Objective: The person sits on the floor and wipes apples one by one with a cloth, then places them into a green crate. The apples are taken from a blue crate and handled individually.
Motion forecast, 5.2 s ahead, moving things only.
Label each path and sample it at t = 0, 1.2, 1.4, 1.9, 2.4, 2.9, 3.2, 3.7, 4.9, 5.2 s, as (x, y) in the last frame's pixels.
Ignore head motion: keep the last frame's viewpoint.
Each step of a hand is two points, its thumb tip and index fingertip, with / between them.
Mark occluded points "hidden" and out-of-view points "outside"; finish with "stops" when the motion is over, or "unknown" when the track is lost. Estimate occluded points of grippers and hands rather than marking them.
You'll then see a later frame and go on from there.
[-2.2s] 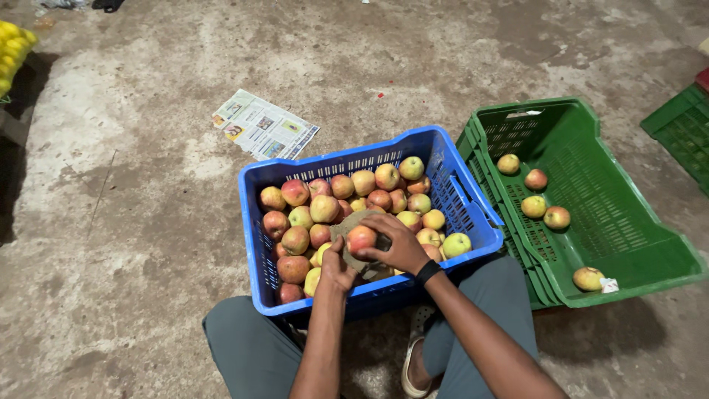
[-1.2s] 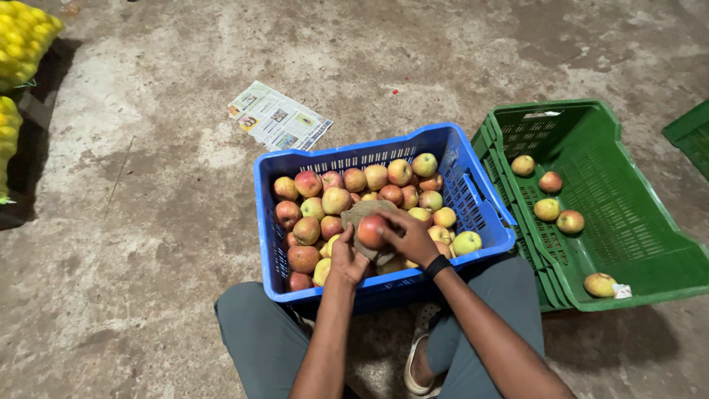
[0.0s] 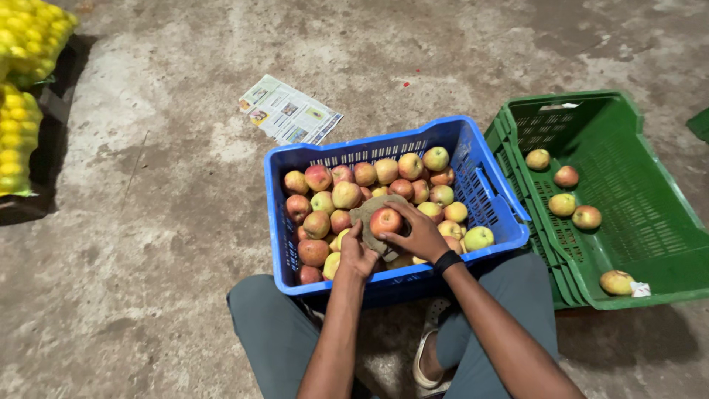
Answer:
mostly red apple: (385, 223) (388, 231) (390, 237) (382, 233) (385, 235) (379, 233) (382, 234) (381, 231) (684, 157) (611, 210)
left hand: (358, 220)/(375, 214) (358, 219)/(374, 214) (358, 221)/(375, 215) (357, 221)/(374, 215) (358, 220)/(376, 215) (357, 220)/(376, 215) (357, 220)/(376, 214) (356, 220)/(373, 215) (376, 224)/(378, 215) (376, 224)/(378, 216)
right hand: (381, 237)/(388, 203) (382, 247)/(387, 213) (382, 251)/(379, 219) (383, 245)/(386, 210) (383, 250)/(381, 217) (382, 256)/(379, 224) (380, 252)/(376, 217) (381, 249)/(382, 211) (574, 176)/(607, 164) (592, 203)/(587, 204)

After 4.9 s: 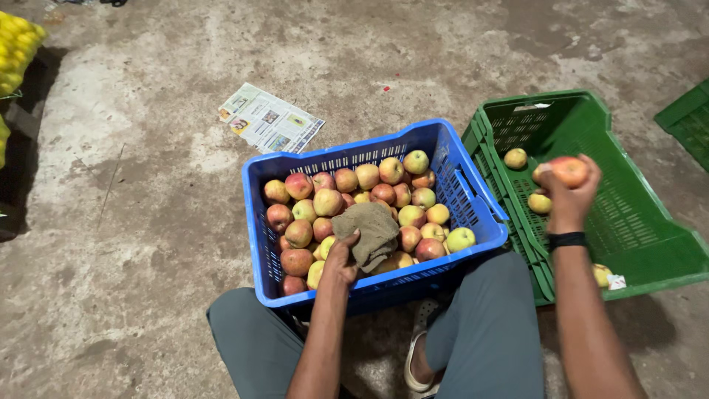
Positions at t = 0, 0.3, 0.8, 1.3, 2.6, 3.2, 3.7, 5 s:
mostly red apple: (568, 172) (560, 212) (509, 174) stops
red and yellow apple: (410, 237) (410, 237) (410, 237) (410, 237) (410, 213) (362, 235) stops
right hand: (547, 174)/(577, 161) (567, 199)/(562, 200) (565, 196)/(558, 196) (449, 206)/(453, 185) (396, 223)/(415, 196) (362, 253)/(369, 223) (361, 253)/(365, 221) (362, 247)/(368, 214)

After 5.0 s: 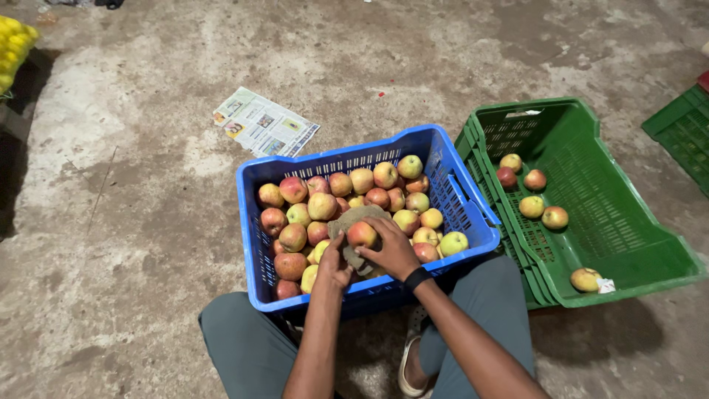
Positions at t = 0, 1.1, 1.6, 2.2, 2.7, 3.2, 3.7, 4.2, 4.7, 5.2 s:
red and yellow apple: (361, 235) (366, 231) (362, 231) (362, 229) (362, 230) (360, 231) (361, 232) (353, 244) (350, 248) (352, 250)
right hand: (357, 249)/(363, 217) (360, 247)/(365, 216) (362, 250)/(362, 216) (353, 245)/(361, 214) (353, 243)/(365, 213) (357, 235)/(364, 208) (356, 242)/(362, 217) (350, 252)/(351, 227) (354, 261)/(352, 233) (352, 262)/(355, 233)

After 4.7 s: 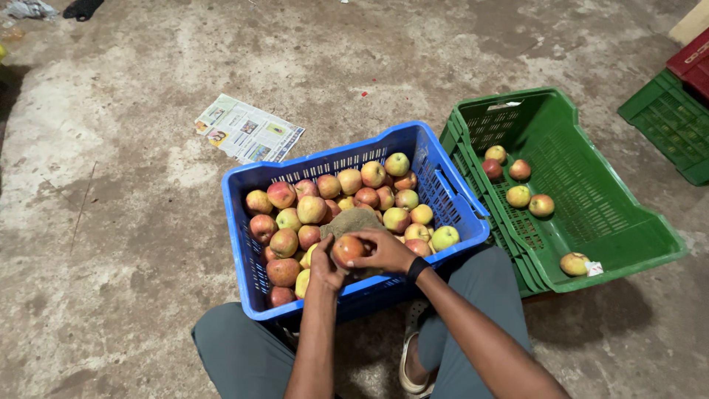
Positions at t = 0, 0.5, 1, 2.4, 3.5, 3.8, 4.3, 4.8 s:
red and yellow apple: (348, 250) (350, 253) (354, 247) (354, 254) (358, 246) (360, 250) (361, 246) (359, 230)
right hand: (353, 264)/(349, 235) (351, 265)/(353, 235) (351, 263)/(349, 227) (351, 268)/(346, 237) (354, 264)/(352, 230) (356, 266)/(354, 231) (357, 255)/(360, 225) (358, 252)/(355, 218)

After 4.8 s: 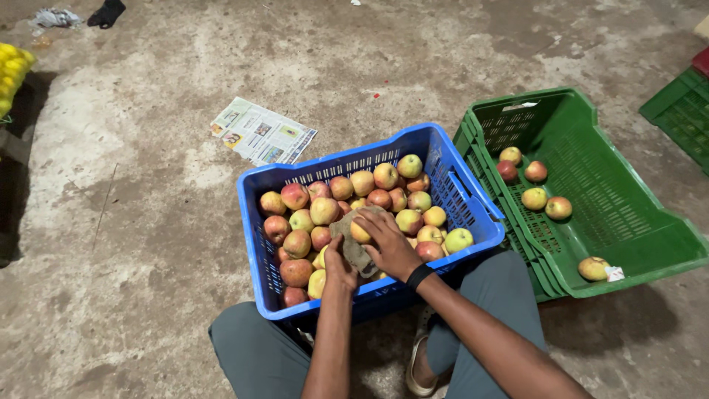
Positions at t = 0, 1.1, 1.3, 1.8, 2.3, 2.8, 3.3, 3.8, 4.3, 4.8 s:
brown wiping cloth: (352, 241) (354, 234) (357, 230) stops
red and yellow apple: (363, 229) (361, 236) (359, 247) (359, 243) (359, 247) (366, 253) (365, 246) (363, 250) (362, 246) (361, 243)
right hand: (362, 251)/(359, 217) (359, 258)/(357, 224) (357, 264)/(354, 228) (356, 261)/(357, 224) (358, 265)/(354, 226) (362, 266)/(367, 239) (358, 263)/(356, 229) (359, 266)/(356, 233) (356, 262)/(357, 229) (359, 262)/(359, 225)

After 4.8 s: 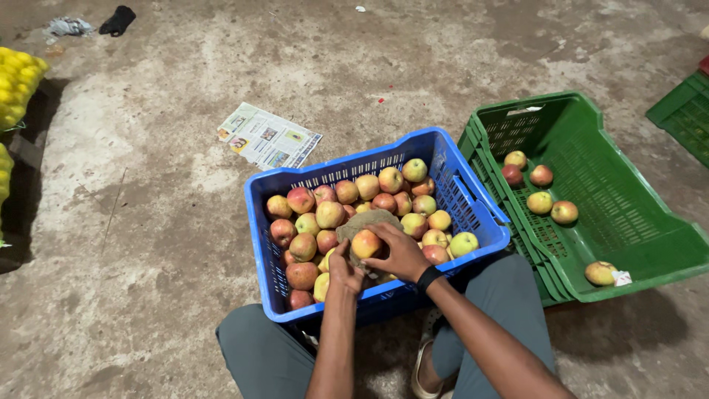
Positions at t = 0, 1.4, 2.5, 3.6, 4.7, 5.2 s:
red and yellow apple: (367, 244) (365, 257) (367, 251) (378, 235) (373, 253) (369, 248)
right hand: (364, 262)/(365, 226) (364, 269)/(359, 241) (366, 265)/(361, 232) (369, 252)/(377, 220) (366, 271)/(362, 240) (365, 264)/(365, 230)

